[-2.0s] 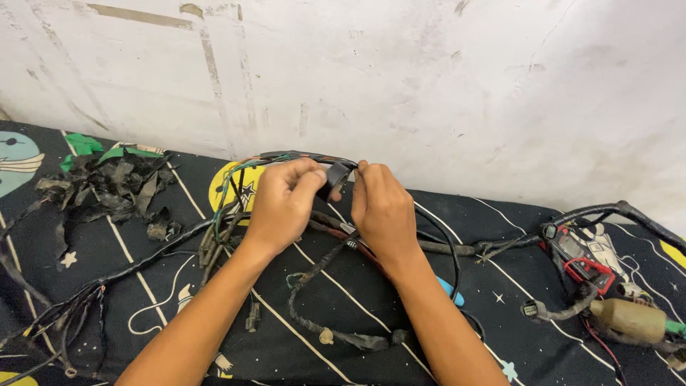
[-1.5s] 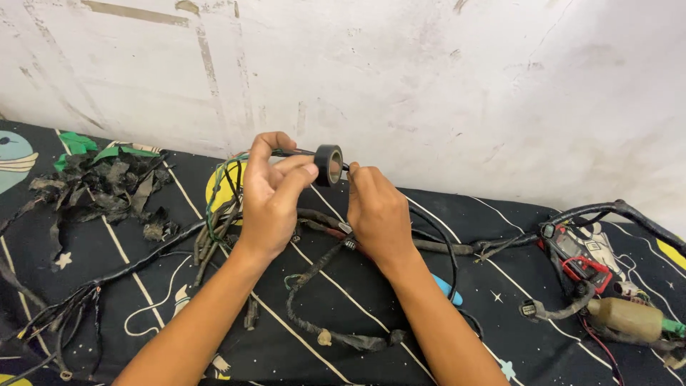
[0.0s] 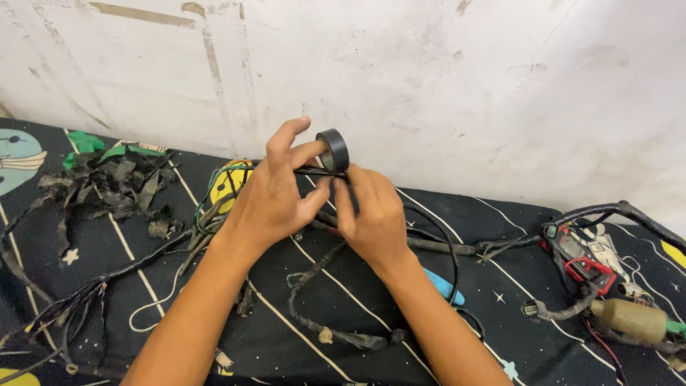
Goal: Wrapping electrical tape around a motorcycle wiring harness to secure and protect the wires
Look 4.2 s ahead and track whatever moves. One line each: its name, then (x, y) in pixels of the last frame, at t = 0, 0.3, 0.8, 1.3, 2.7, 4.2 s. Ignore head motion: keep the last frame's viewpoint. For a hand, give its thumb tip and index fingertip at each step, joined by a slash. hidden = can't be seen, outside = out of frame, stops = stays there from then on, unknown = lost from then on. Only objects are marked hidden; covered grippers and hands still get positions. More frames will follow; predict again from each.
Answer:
black electrical tape roll: (332, 151) (330, 152) (324, 160) (352, 155) (362, 146) (351, 161)
motorcycle wiring harness: (322, 173) (324, 177) (321, 182) (327, 164) (333, 162) (330, 171)
left hand: (320, 178)/(308, 124) (322, 189)/(310, 131) (323, 188)/(315, 157) (342, 218)/(325, 222) (325, 153)/(322, 130) (343, 178)/(343, 148)
right hand: (337, 180)/(343, 164) (339, 182)/(341, 172) (336, 184)/(338, 174) (370, 172)/(362, 156) (368, 172)/(363, 159) (359, 179)/(356, 170)

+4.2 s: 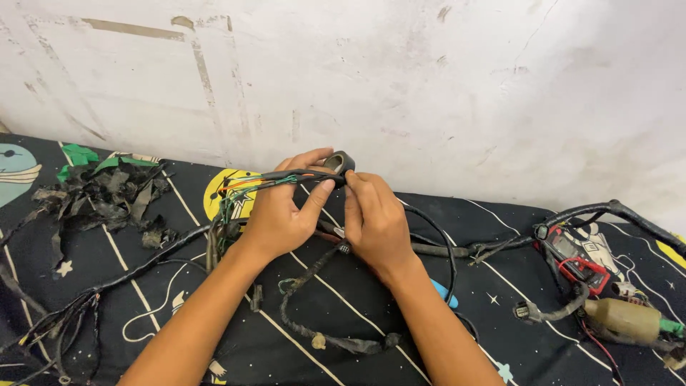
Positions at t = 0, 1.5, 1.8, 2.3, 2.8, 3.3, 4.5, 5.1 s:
black electrical tape roll: (339, 166) (331, 165) (334, 154) (322, 159) (332, 160) (338, 154) (311, 197) (350, 169)
motorcycle wiring harness: (319, 176) (312, 162) (323, 170) (316, 182) (332, 186) (322, 176) (329, 180) (332, 179)
left hand: (332, 182)/(331, 153) (322, 185)/(293, 189) (315, 198)/(313, 178) (299, 190)/(306, 182) (313, 189)/(334, 167) (312, 185)/(318, 180) (335, 186)/(326, 206) (329, 185)/(334, 178)
right hand: (349, 184)/(345, 175) (354, 178)/(347, 165) (346, 182)/(346, 169) (341, 191)/(330, 184) (342, 189)/(341, 181) (352, 184)/(348, 176) (346, 189)/(337, 177) (358, 189)/(354, 184)

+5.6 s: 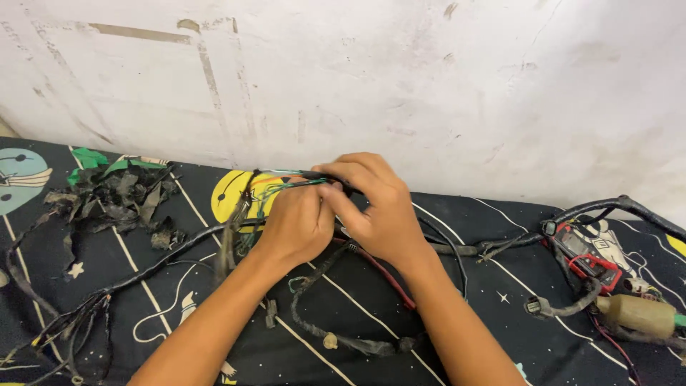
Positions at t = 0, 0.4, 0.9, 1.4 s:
black electrical tape roll: (354, 174) (353, 178) (351, 184) (349, 190)
motorcycle wiring harness: (322, 177) (317, 176) (324, 169) (320, 158)
left hand: (331, 194)/(328, 210) (334, 194)/(325, 221) (321, 171)/(314, 211) (309, 162)/(302, 145)
right hand: (318, 187)/(318, 169) (320, 167)/(313, 171) (336, 180)/(313, 151) (346, 174)/(329, 160)

